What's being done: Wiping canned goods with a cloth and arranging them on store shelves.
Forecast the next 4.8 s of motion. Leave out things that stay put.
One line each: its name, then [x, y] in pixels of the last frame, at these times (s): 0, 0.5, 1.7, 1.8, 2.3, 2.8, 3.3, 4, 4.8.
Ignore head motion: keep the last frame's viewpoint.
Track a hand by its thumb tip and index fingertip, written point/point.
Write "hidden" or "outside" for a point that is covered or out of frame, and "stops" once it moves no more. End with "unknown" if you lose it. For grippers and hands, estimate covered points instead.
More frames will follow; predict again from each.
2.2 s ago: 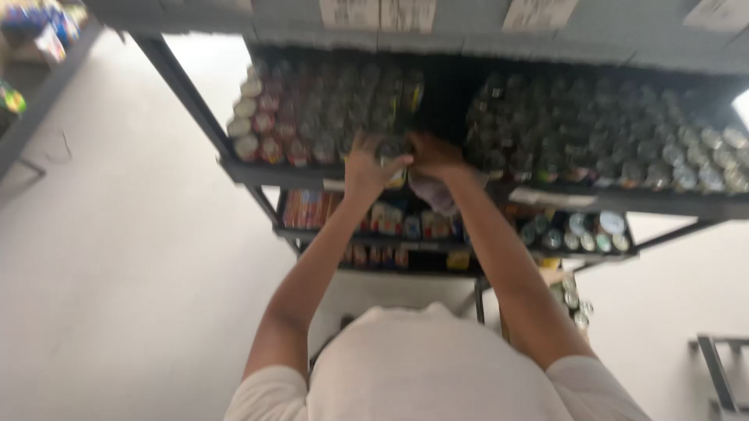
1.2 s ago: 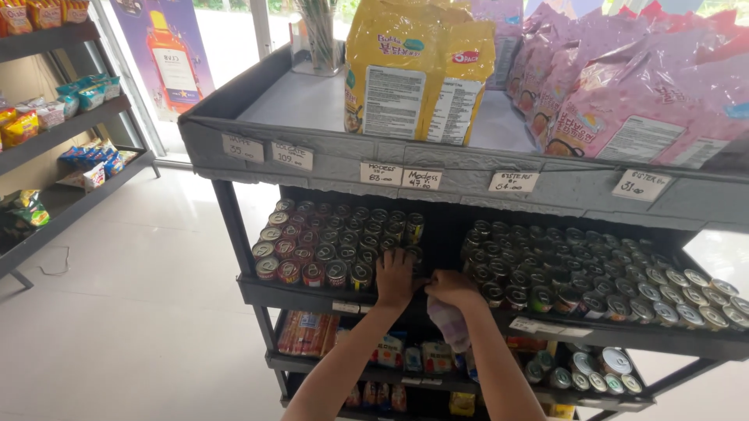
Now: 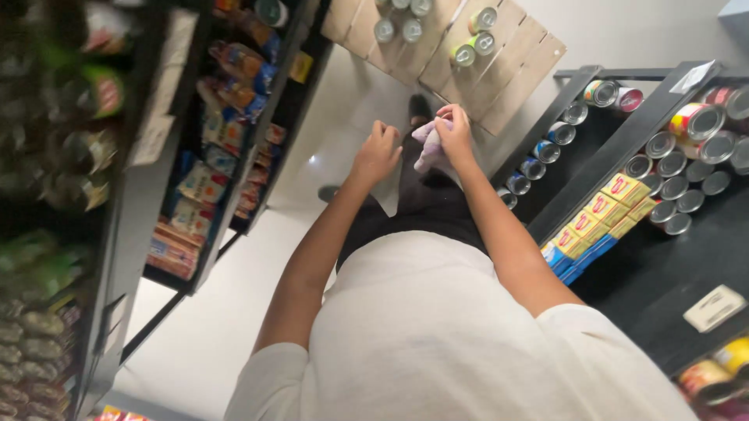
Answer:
purple striped cloth: [429, 147] [453, 112] [502, 136] [504, 132] [476, 173] [396, 241] [227, 351] [201, 357] [167, 357]
green Fresca sardine can: [481, 43] [481, 43] [479, 79] [479, 83] [424, 153] [360, 205] [284, 287] [246, 293] [145, 335]
green sardine can: [463, 55] [463, 55] [459, 110] [447, 107] [390, 129] hidden hidden hidden hidden
left hand: [398, 151]/[394, 138] [406, 129]/[404, 117] [466, 126]/[464, 77] [455, 130]/[461, 77] [402, 139]/[399, 125] [364, 216]/[358, 190] [298, 295]/[254, 276] [250, 313]/[217, 280] [137, 352]/[175, 327]
right hand: [436, 122]/[439, 115] [447, 90]/[464, 43] [479, 118]/[469, 93] [484, 106]/[477, 97] [447, 146]/[415, 137] [344, 224]/[332, 190] [242, 363]/[244, 346] [168, 340]/[181, 353] [229, 377]/[183, 363]

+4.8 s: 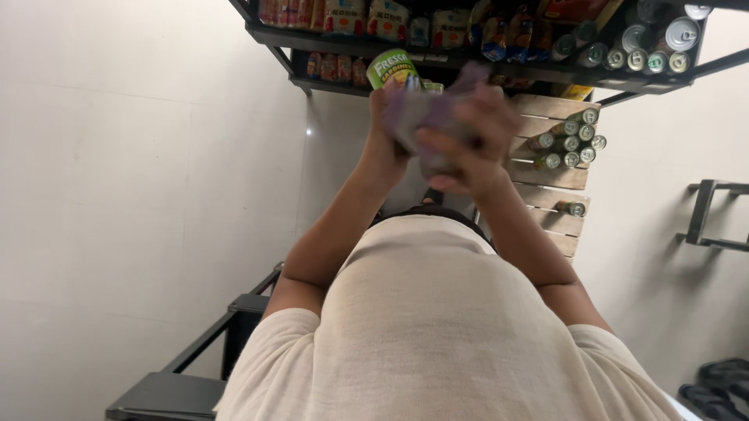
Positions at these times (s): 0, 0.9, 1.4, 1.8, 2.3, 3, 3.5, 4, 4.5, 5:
purple striped cloth: [431, 117] [490, 83] [484, 78] outside outside outside outside outside outside outside
green Fresca sardine can: [394, 75] [472, 110] [462, 13] outside outside hidden hidden outside outside outside
green sardine can: hidden hidden [415, 11] outside outside outside outside outside outside [368, 27]
left hand: [383, 74]/[405, 104] [475, 127]/[460, 88] [448, 66]/[434, 1] outside outside outside outside outside outside outside
right hand: [428, 191]/[420, 136] [502, 33]/[491, 72] [444, 41]/outside outside outside outside outside outside outside outside

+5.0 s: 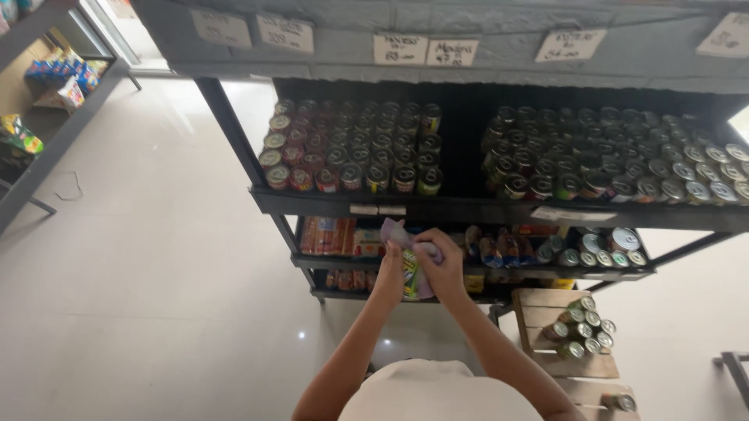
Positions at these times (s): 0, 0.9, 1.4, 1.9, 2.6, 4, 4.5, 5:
purple striped cloth: [407, 243] [578, 372] outside [582, 405] [479, 333] [347, 134] [367, 118] [367, 118]
green sardine can: [408, 272] [487, 348] [553, 354] [534, 398] [451, 331] [343, 190] [382, 171] [427, 145]
left hand: [393, 222]/[397, 221] [485, 301]/[480, 314] [564, 356]/[551, 347] [512, 347]/[542, 341] [460, 316]/[429, 276] [358, 190]/[335, 176] [395, 178]/[377, 154] [439, 149]/[422, 124]
right hand: [415, 244]/[413, 242] [597, 349]/[562, 353] [584, 395]/[578, 397] [588, 350]/[572, 372] [464, 296]/[476, 308] [375, 141]/[389, 116] [418, 145]/[414, 144] [450, 126]/[429, 103]

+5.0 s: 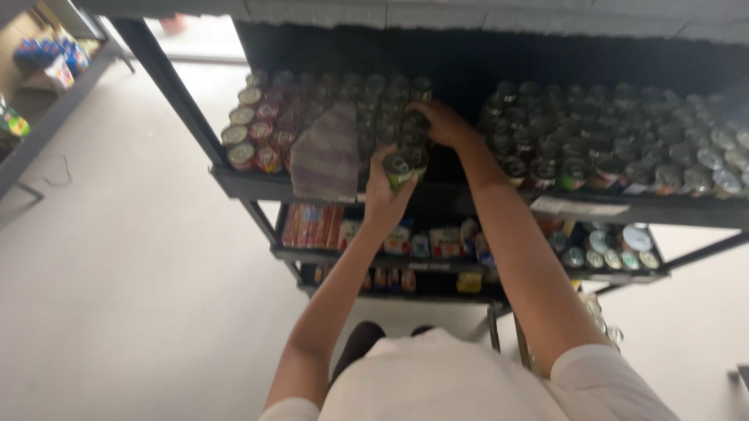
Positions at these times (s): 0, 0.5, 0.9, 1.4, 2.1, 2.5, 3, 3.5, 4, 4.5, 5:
purple striped cloth: [325, 154] [325, 154] [325, 154] [325, 154] [325, 154] [325, 154] [314, 169] [362, 195] [438, 284] outside outside
green sardine can: [401, 168] [401, 171] [394, 170] [391, 171] [388, 176] [398, 167] [394, 173] [395, 185] [396, 199] hidden hidden
left hand: [416, 173]/[393, 144] [416, 175]/[396, 149] [411, 172]/[388, 148] [406, 173]/[385, 148] [412, 182]/[383, 156] [409, 180]/[391, 155] [358, 179]/[337, 167] [351, 232]/[350, 224] [431, 296]/[422, 269] [610, 411]/[614, 396] outside
right hand: [427, 130]/[400, 105] [416, 117]/[422, 96] [387, 137]/[399, 119] [406, 170]/[395, 151] [411, 167]/[403, 136] [397, 179]/[397, 149] [384, 185]/[401, 153] [413, 220]/[416, 198] [434, 311]/[450, 288] outside/[614, 387] outside

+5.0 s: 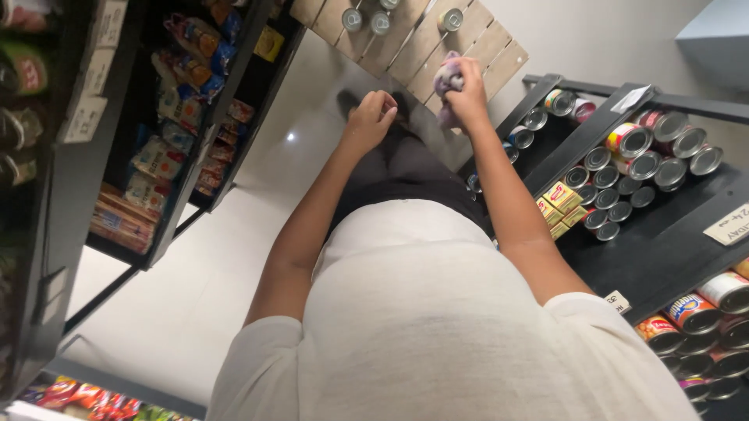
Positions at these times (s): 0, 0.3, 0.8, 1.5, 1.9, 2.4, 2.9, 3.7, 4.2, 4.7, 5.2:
purple striped cloth: [449, 84] [460, 72] [454, 1] outside [449, 44] [523, 64] [565, 50] [573, 48] [590, 37] [575, 25] [560, 49]
green can with food picture: [451, 20] [451, 20] [451, 20] [427, 53] [415, 70] [472, 101] [483, 100] [486, 98] [488, 109] [482, 108] [473, 109]
green sardine can: [380, 22] [380, 22] [380, 22] [378, 13] [399, 40] [457, 92] [477, 127] [486, 135] [487, 141] [479, 141] [471, 143]
left hand: [392, 112]/[392, 108] [386, 88]/[384, 85] [369, 38]/[367, 18] [383, 26]/outside [407, 40]/[397, 22] [478, 84]/[487, 62] [510, 107]/[516, 74] [525, 104]/[511, 77] [523, 103]/[520, 99] [515, 112]/[515, 98] [508, 114]/[505, 85]
right hand: [452, 97]/[445, 68] [458, 71]/[484, 49] [452, 8]/outside [443, 24]/outside [435, 59]/[444, 29] [512, 91]/[510, 53] [543, 58]/[548, 22] [556, 33]/[567, 37] [555, 48]/[568, 39] [567, 37]/[550, 13] [543, 40]/[539, 46]

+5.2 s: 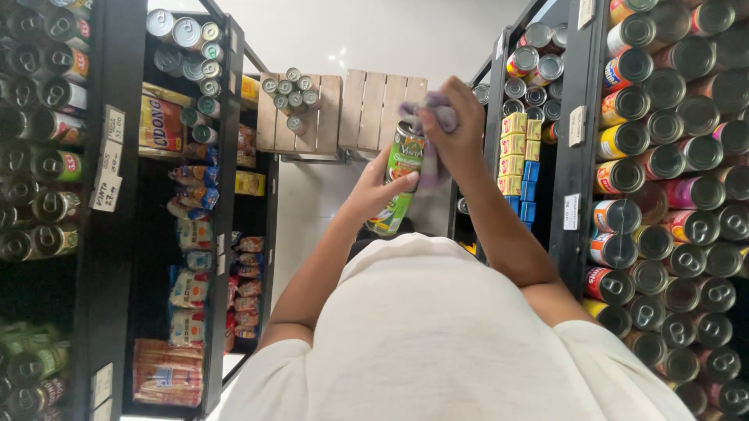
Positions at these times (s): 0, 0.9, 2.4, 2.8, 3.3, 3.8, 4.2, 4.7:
purple striped cloth: [433, 123] [368, 136] [258, 56] [247, 52] outside outside outside outside
green can with food picture: [407, 154] [339, 167] [223, 106] [156, 80] [155, 74] [206, 85] [212, 78] [247, 64]
green sardine can: [390, 210] [318, 224] [266, 164] [269, 105] [274, 21] outside [286, 27] [261, 7]
left hand: [416, 181]/[411, 146] [335, 188]/[340, 159] [262, 121]/[217, 96] [170, 62]/[210, 64] [192, 83]/[140, 42] [225, 94]/[191, 49] [241, 84]/[205, 48] [271, 68]/[233, 34]
right hand: [418, 110]/[426, 108] [387, 103]/[379, 104] [240, 61]/[246, 38] [262, 129]/[234, 57] [289, 41]/outside outside [286, 27]/outside [277, 30]/outside

